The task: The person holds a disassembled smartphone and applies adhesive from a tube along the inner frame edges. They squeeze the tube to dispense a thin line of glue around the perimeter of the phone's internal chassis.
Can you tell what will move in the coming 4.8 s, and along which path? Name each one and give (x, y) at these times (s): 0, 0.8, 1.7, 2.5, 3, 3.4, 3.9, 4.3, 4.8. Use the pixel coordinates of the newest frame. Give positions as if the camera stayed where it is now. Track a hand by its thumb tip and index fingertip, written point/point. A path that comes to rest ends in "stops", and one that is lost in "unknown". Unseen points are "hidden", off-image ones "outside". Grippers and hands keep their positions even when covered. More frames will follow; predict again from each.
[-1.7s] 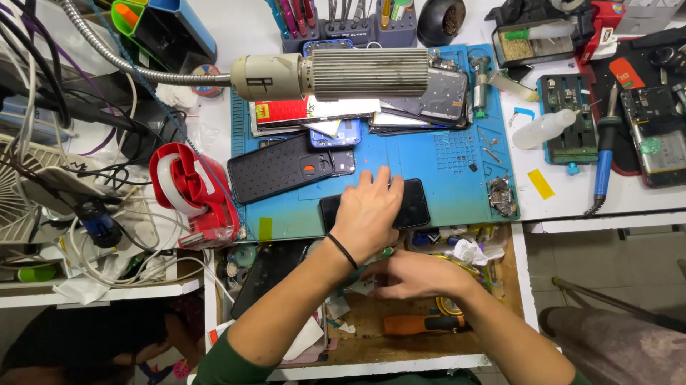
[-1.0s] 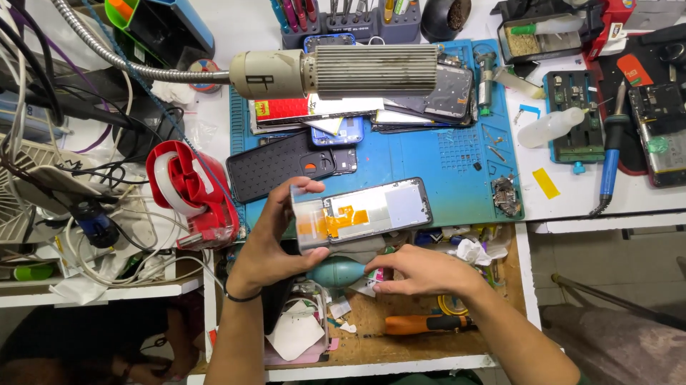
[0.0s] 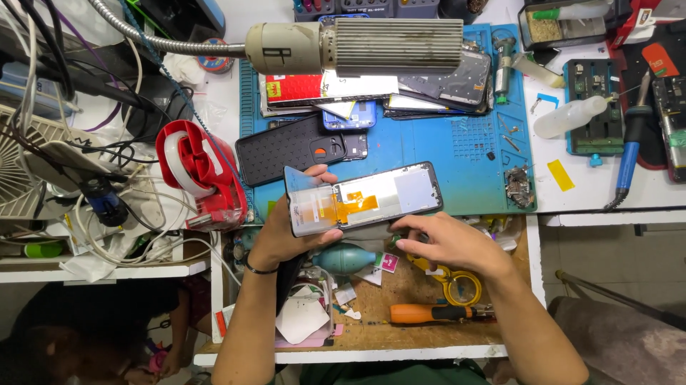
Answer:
disassembled smartphone with loose screen: (374, 199) (376, 198) (376, 198) (376, 198) (377, 198) (389, 194) stops
yellow T-7000 glue tube: hidden (463, 259) (463, 259) (463, 259) (463, 261) (455, 272) (453, 267) stops
left hand: (343, 236)/(330, 177) (345, 237)/(328, 173) (348, 236)/(332, 174) (349, 236)/(331, 172) (345, 231)/(332, 171) (372, 227)/(362, 164) (378, 226)/(369, 169) stops
right hand: (403, 244)/(393, 232) (371, 283)/(369, 286) (430, 326)/(423, 308) (447, 265)/(442, 248) (488, 278)/(451, 241) (482, 275)/(450, 247) (461, 265)/(447, 241) stops

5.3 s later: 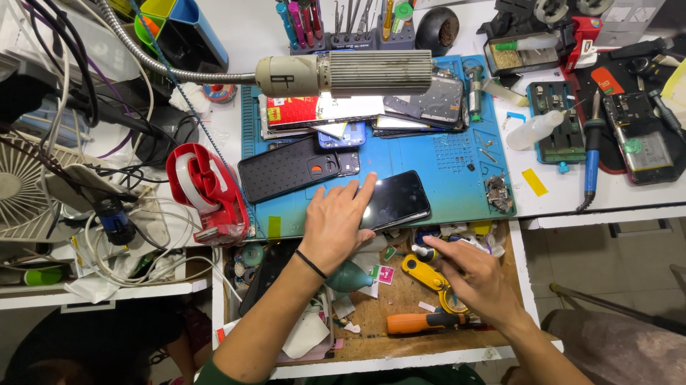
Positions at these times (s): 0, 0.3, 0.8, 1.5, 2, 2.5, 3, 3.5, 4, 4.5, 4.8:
yellow T-7000 glue tube: (439, 258) (402, 219) (413, 236) (414, 228) (416, 232) (424, 236) (430, 235) (436, 240) (438, 243) (452, 238) (483, 223)
small white glue cap: (419, 250) (379, 212) (379, 239) hidden hidden hidden (391, 248) (397, 256) (393, 262) (408, 255) (381, 258)
left hand: (374, 239)/(371, 177) (386, 218)/(393, 191) (384, 242)/(378, 238) (386, 238)/(368, 257) (380, 240)/(365, 257) (385, 233)/(368, 274) (385, 233)/(377, 270) (394, 241)/(379, 283) (391, 247)/(379, 277) (402, 253)/(396, 272) (375, 249)/(371, 284)
right hand: (439, 265)/(428, 237) (397, 230)/(386, 205) (416, 237)/(403, 221) (414, 249)/(388, 216) (413, 242)/(397, 221) (427, 241)/(416, 222) (418, 233)/(407, 227) (425, 238)/(417, 236) (428, 241)/(418, 239) (442, 237)/(433, 233) (470, 220)/(469, 215)

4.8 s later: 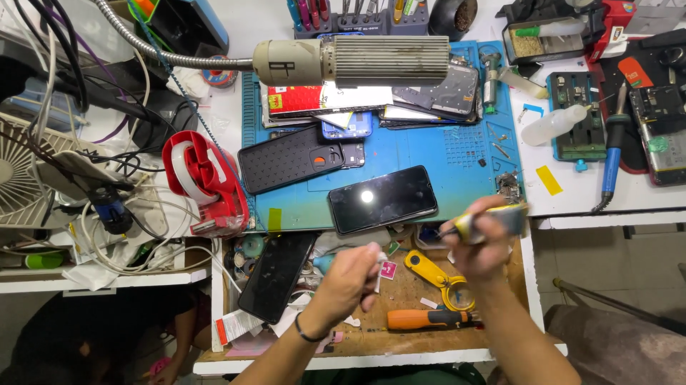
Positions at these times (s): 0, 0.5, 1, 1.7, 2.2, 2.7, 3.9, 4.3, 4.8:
disassembled smartphone with loose screen: (383, 199) (383, 199) (383, 199) (387, 198) (387, 197) (379, 201) (368, 203) stops
yellow T-7000 glue tube: (490, 224) (483, 209) (492, 208) (475, 202) (482, 206) (496, 203) (483, 209) (472, 209) (475, 209)
small white glue cap: (382, 256) (398, 166) (442, 148) stops
left hand: (375, 246)/(371, 282) (398, 173)/(396, 167) (437, 156)/(440, 152) (375, 228)/(384, 168) (376, 230)/(380, 170) (353, 230)/(332, 168) (356, 237)/(308, 185) (350, 243)/(305, 185) (353, 243)/(308, 183)
right hand: (476, 218)/(476, 213) (478, 204)/(475, 192) (487, 204)/(484, 190) (461, 195)/(460, 184) (468, 198)/(467, 184) (495, 194)/(489, 176) (481, 200)/(474, 181) (451, 203)/(459, 180) (458, 200)/(460, 182)

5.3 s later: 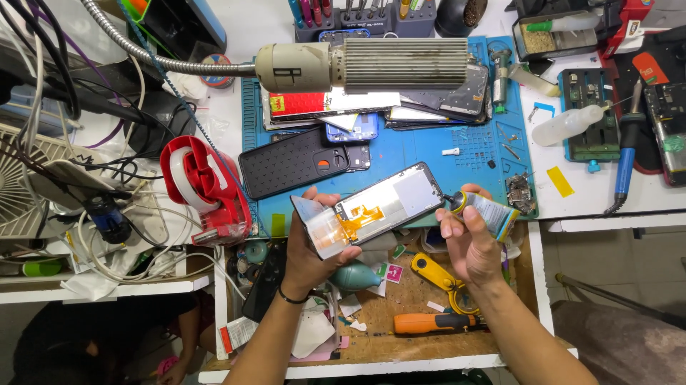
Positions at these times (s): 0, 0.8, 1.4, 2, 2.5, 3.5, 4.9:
yellow T-7000 glue tube: (486, 215) (475, 218) (470, 226) (480, 206) (483, 209) (486, 212) (465, 212)
right hand: (468, 209)/(467, 188) (454, 214)/(457, 184) (455, 237)/(448, 210) (475, 212)/(474, 213) (464, 211)/(457, 199) (466, 206)/(465, 191) (435, 223)/(465, 197)

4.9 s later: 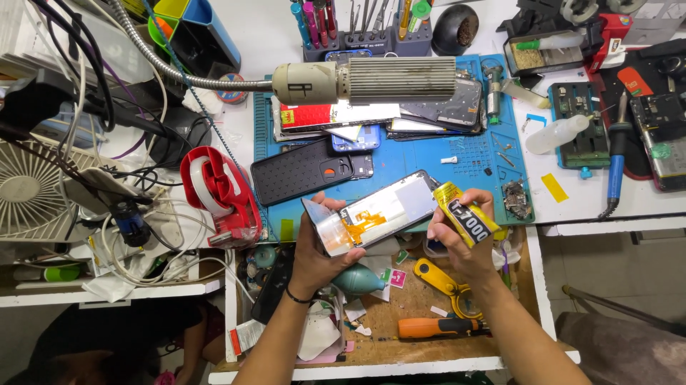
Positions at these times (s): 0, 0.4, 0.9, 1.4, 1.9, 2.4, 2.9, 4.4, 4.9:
yellow T-7000 glue tube: (463, 215) (459, 218) (482, 213) stops
right hand: (435, 226)/(463, 202) (453, 216)/(448, 220) (479, 205)/(468, 191) (464, 206)/(462, 191) stops

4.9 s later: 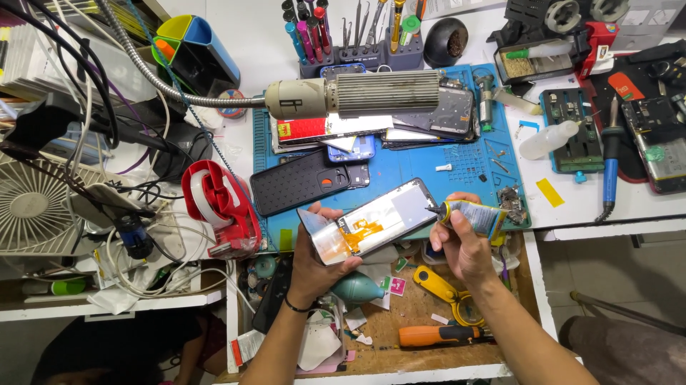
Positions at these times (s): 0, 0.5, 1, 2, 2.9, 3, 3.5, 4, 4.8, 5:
disassembled smartphone with loose screen: (374, 221) (374, 221) (374, 221) (374, 222) (370, 222) (368, 223) (376, 215) (374, 203) stops
yellow T-7000 glue tube: (473, 218) (473, 218) (472, 218) (471, 218) (466, 220) (457, 223) (415, 233) (367, 231) (364, 238) (366, 240)
left hand: (357, 260)/(313, 202) (357, 259)/(313, 203) (358, 260)/(313, 203) (358, 261)/(313, 203) (358, 260)/(312, 203) (358, 259)/(311, 202) (363, 263)/(319, 204) (356, 256)/(334, 210) (356, 266)/(323, 210) (356, 266)/(316, 209)
right hand: (454, 213)/(453, 199) (455, 213)/(454, 199) (456, 213)/(454, 199) (455, 212)/(452, 199) (445, 213)/(444, 203) (439, 215)/(436, 207) (396, 230)/(397, 216) (360, 220)/(356, 213) (355, 229)/(350, 218) (356, 227)/(350, 218)

